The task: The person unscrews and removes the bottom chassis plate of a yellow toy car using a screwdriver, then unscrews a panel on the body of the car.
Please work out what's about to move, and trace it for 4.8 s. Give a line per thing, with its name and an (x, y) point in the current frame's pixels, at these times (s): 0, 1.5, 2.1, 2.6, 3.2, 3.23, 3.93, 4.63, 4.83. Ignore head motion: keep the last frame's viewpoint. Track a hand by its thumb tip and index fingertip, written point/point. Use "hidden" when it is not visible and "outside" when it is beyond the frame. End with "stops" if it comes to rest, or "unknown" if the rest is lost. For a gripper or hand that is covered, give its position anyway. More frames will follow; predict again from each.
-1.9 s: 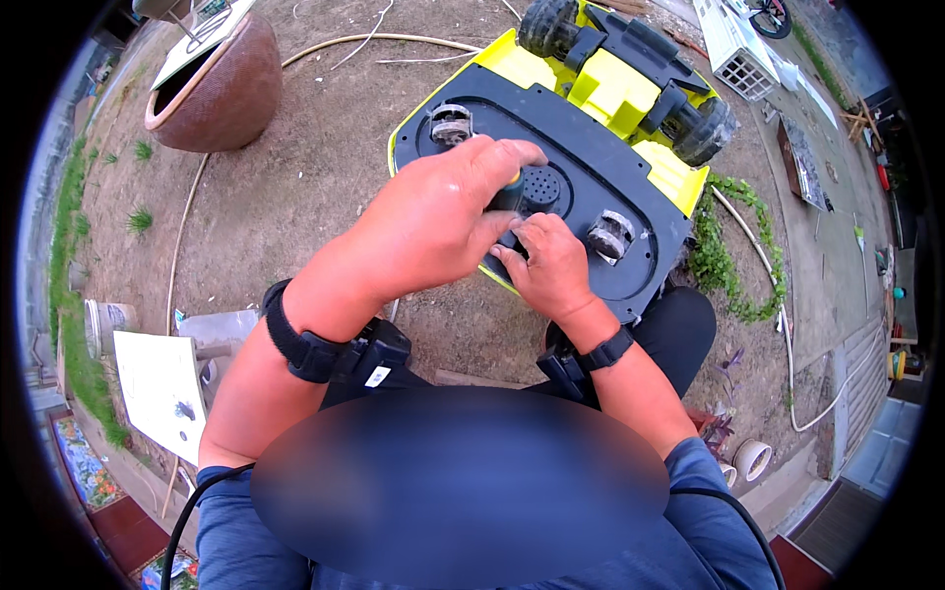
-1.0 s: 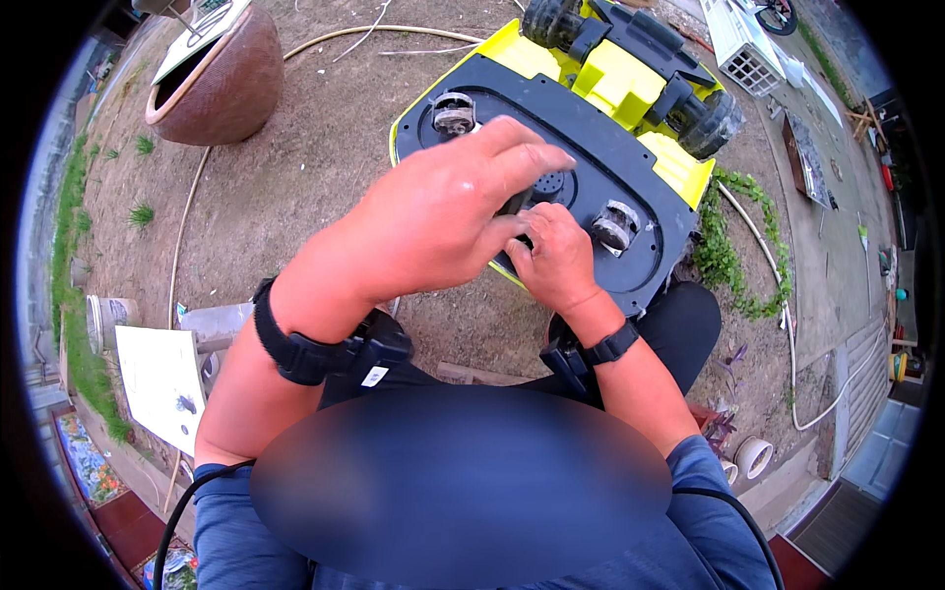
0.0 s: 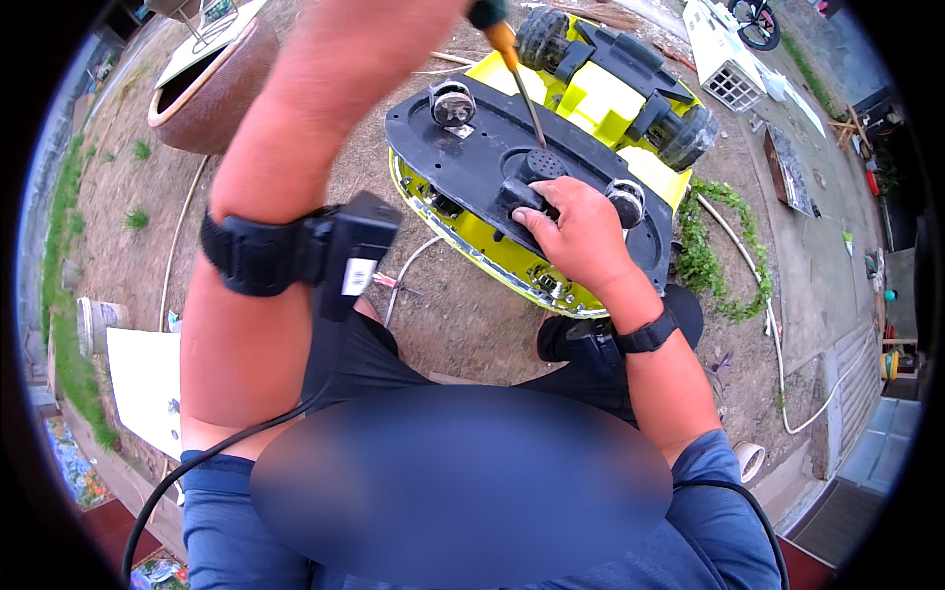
green and orange screwdriver: (503, 41) (328, 274) (344, 295) (336, 272) (352, 248) (354, 251) (392, 226) (397, 218) (395, 219)
black chassis plate with casters: (539, 170) (475, 159) (490, 174) (566, 152) (505, 120) (502, 118) (520, 101) (550, 109) (540, 109)
yellow ride-on toy car: (583, 125) (583, 125) (583, 125) (583, 125) (583, 125) (583, 125) (477, 118) (487, 130) (486, 135)
left hand: outside (317, 193)/(315, 188) (349, 213)/(343, 202) (333, 202)/(327, 196) (352, 186)/(347, 187) (356, 188)/(351, 189) (405, 161)/(409, 175) stops
right hand: (509, 217)/(525, 192) (529, 122)/(516, 141) (546, 117)/(529, 142) (630, 107)/(603, 118) (557, 74)/(538, 92) (552, 74)/(535, 91) (564, 76)/(552, 82) (596, 75)/(580, 76) (582, 73)/(569, 79)

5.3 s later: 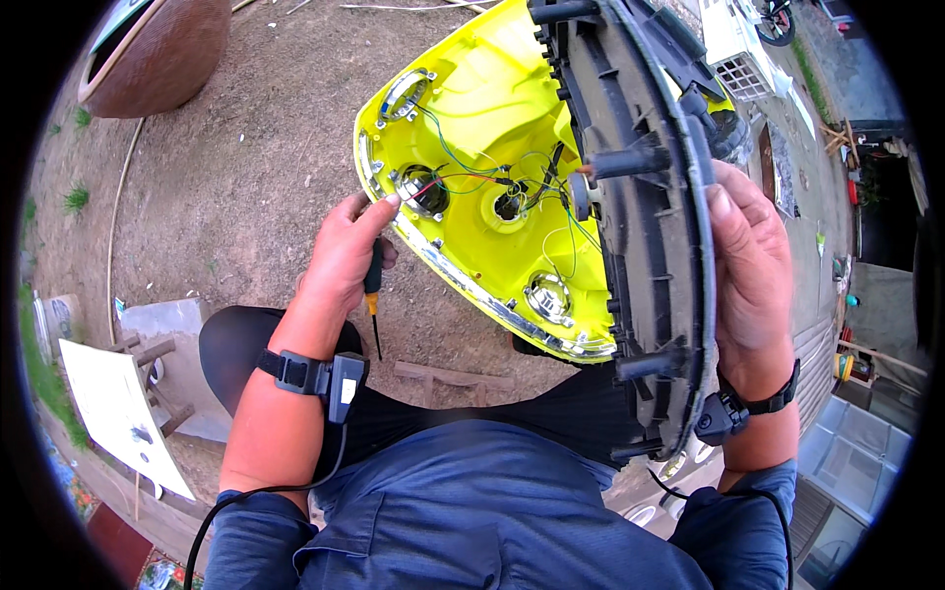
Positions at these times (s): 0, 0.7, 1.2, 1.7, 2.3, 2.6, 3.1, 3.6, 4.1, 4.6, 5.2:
green and orange screwdriver: (372, 294) (345, 318) (355, 337) (390, 346) (316, 316) (330, 348) (348, 373) hidden hidden hidden (247, 233)
black chassis plate with casters: (642, 206) (478, 205) (503, 216) (535, 221) (427, 147) (441, 151) (458, 142) (401, 84) (351, 95) (346, 98) (349, 83)
yellow ride-on toy car: (520, 147) (620, 148) (620, 148) (632, 158) (576, 111) (585, 112) (591, 104) (583, 103) (555, 120) (544, 124) (543, 121)
left hand: (394, 195)/(397, 201) (308, 204)/(345, 200) (350, 221)/(373, 219) (379, 223)/(403, 224) (285, 205)/(306, 201) (298, 247)/(314, 241) (337, 294)/(336, 243) (186, 184)/(228, 130) (189, 138)/(203, 120) (211, 141)/(206, 150) (298, 260)/(266, 188)
right hand: (710, 186)/(668, 162) (404, 233)/(436, 203) (714, 230)/(714, 215) (691, 260)/(679, 253) (672, 196)/(656, 175) (681, 194)/(662, 172) (676, 191)/(659, 166) (669, 187)/(651, 162) (650, 187)/(631, 166) stops

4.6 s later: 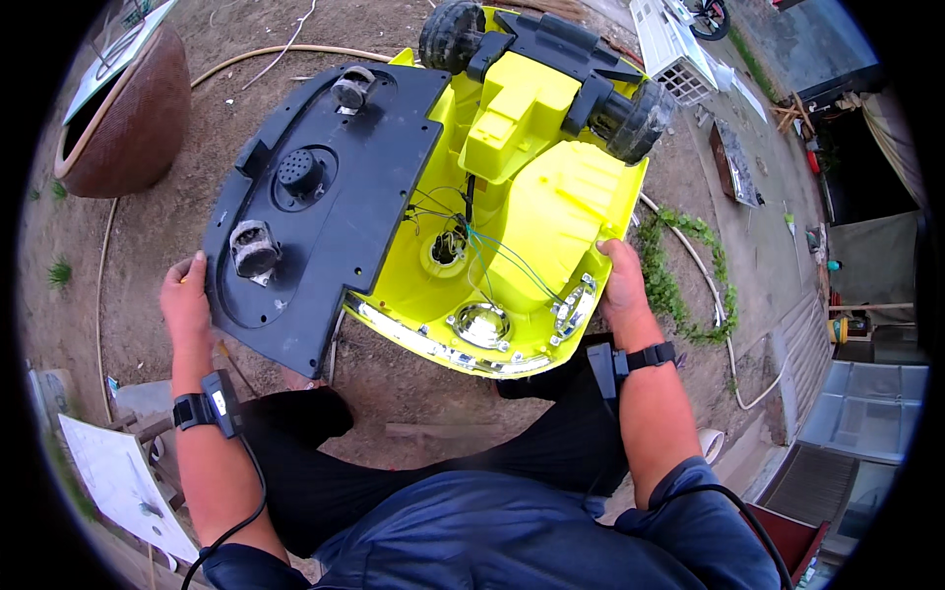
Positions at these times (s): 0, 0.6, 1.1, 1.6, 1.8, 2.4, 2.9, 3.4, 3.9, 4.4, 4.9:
green and orange screwdriver: hidden (259, 354) (242, 368) (214, 364) (215, 370) (191, 363) (203, 365) (248, 370) (268, 380) (268, 414) (313, 462)
black chassis plate with casters: (317, 199) (323, 211) (305, 204) (253, 190) (248, 199) (257, 197) (278, 212) (313, 241) (321, 245) (321, 270) (308, 296)
left hand: (201, 254)/(196, 259) (308, 371)/(268, 313) (257, 349)/(242, 326) (175, 299)/(176, 298) (173, 304)/(174, 302) (190, 312)/(180, 309) (225, 332)/(201, 328) (261, 364)/(250, 345) (286, 381)/(273, 354) (316, 406)/(274, 376) (350, 432)/(333, 427)

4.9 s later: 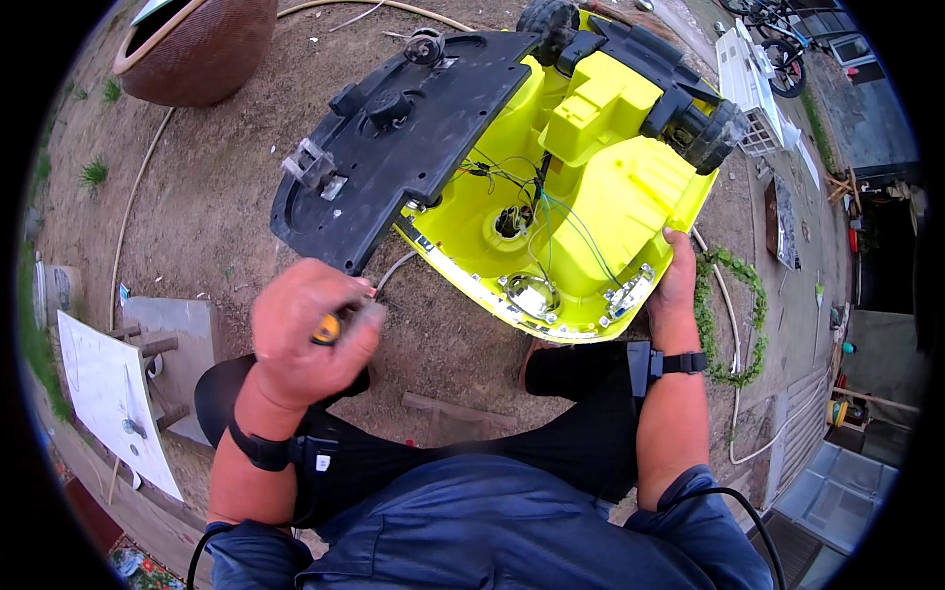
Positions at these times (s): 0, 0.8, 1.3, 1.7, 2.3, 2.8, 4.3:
green and orange screwdriver: (326, 330) hidden hidden hidden hidden hidden (444, 219)
black chassis plate with casters: (396, 136) (516, 186) (505, 154) (473, 105) (433, 83) (434, 83) (446, 52)
yellow ride-on toy car: (554, 174) (623, 220) (622, 196) (604, 159) (581, 127) (584, 122) (616, 92)
left hand: (382, 310)/(369, 288) (545, 361)/(557, 327) (550, 356)/(557, 324) (545, 342)/(554, 304) (529, 327)/(547, 285) (534, 314)/(551, 276) (463, 128)/(455, 125)
right hand: (665, 231)/(649, 211) (707, 250)/(670, 220) (696, 237)/(667, 213) (698, 207)/(679, 196) (689, 173)/(674, 164) (686, 173)/(675, 160) (637, 207)/(639, 211)

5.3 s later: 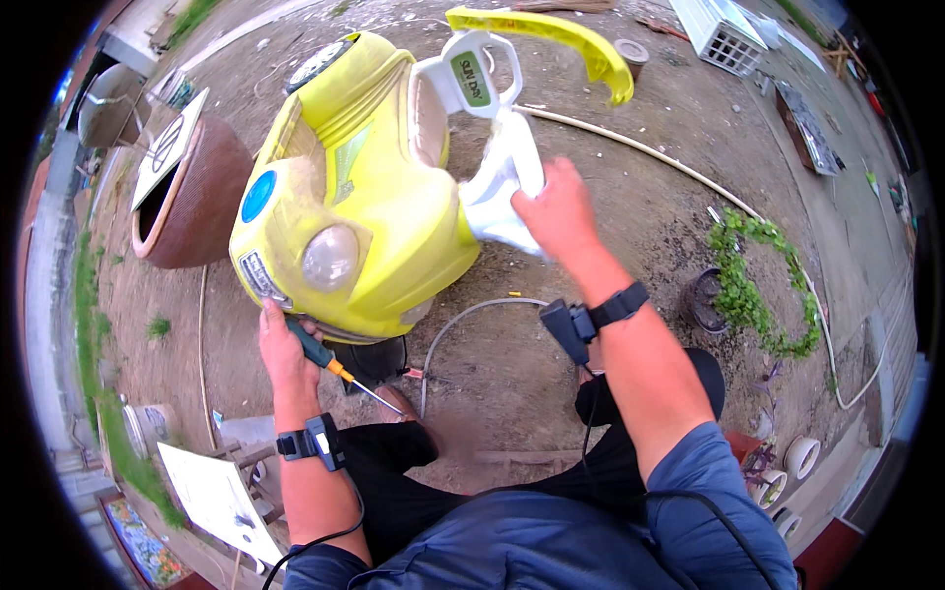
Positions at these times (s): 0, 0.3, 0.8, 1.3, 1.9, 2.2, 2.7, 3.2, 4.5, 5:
green and orange screwdriver: (331, 363) (337, 391) (394, 458) (266, 445) (174, 358) (203, 366) (202, 289) (203, 290) (171, 350) (191, 329)
black chassis plate with casters: (369, 358) (376, 362) (364, 391) (352, 424) (364, 428) (364, 428) hidden hidden hidden hidden
yellow ride-on toy car: (376, 184) (355, 203) (332, 252) (320, 297) (340, 298) (346, 291) (378, 254) (366, 225) (393, 279) (393, 262)
left hand: (264, 297)/(285, 297) (270, 328)/(297, 329) (386, 399)/(400, 408) (250, 412)/(250, 401) (169, 340)/(163, 328) (158, 290)/(138, 278) (188, 241)/(167, 227) (194, 233)/(190, 227) (126, 298)/(138, 295) (155, 283)/(167, 289)
right hand: (514, 192)/(523, 179) (436, 106)/(449, 90) (257, 145)/(243, 128) (284, 189)/(271, 183) (285, 203)/(274, 190) (284, 223)/(275, 194) (492, 276)/(532, 246) (479, 223)/(495, 220) (542, 245)/(571, 215) (529, 242)/(554, 198)

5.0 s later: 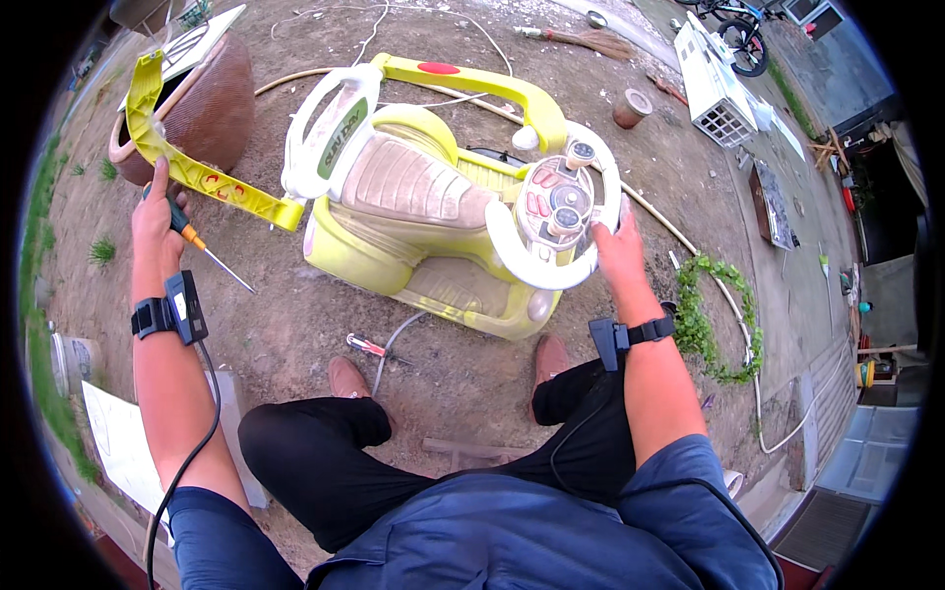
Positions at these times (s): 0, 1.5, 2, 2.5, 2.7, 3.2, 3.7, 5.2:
green and orange screwdriver: (186, 230) (466, 221) (471, 185) (483, 182) (482, 191) (483, 203) (484, 203) (432, 168)
yellow ride-on toy car: (440, 214) (431, 183) (421, 163) stops
left hand: (165, 156)/(171, 173) (483, 190)/(484, 187) (487, 164)/(488, 159) (494, 170)/(496, 166) (496, 180)/(497, 176) (499, 182)/(506, 179) (499, 183)/(506, 179) (417, 143)/(425, 145)
right hand: (595, 221)/(615, 193) (551, 180)/(580, 159) (525, 164)/(555, 151) (533, 179)/(563, 164) (536, 188)/(567, 175) (537, 195)/(571, 183) (536, 196)/(571, 184) (543, 201)/(572, 187)

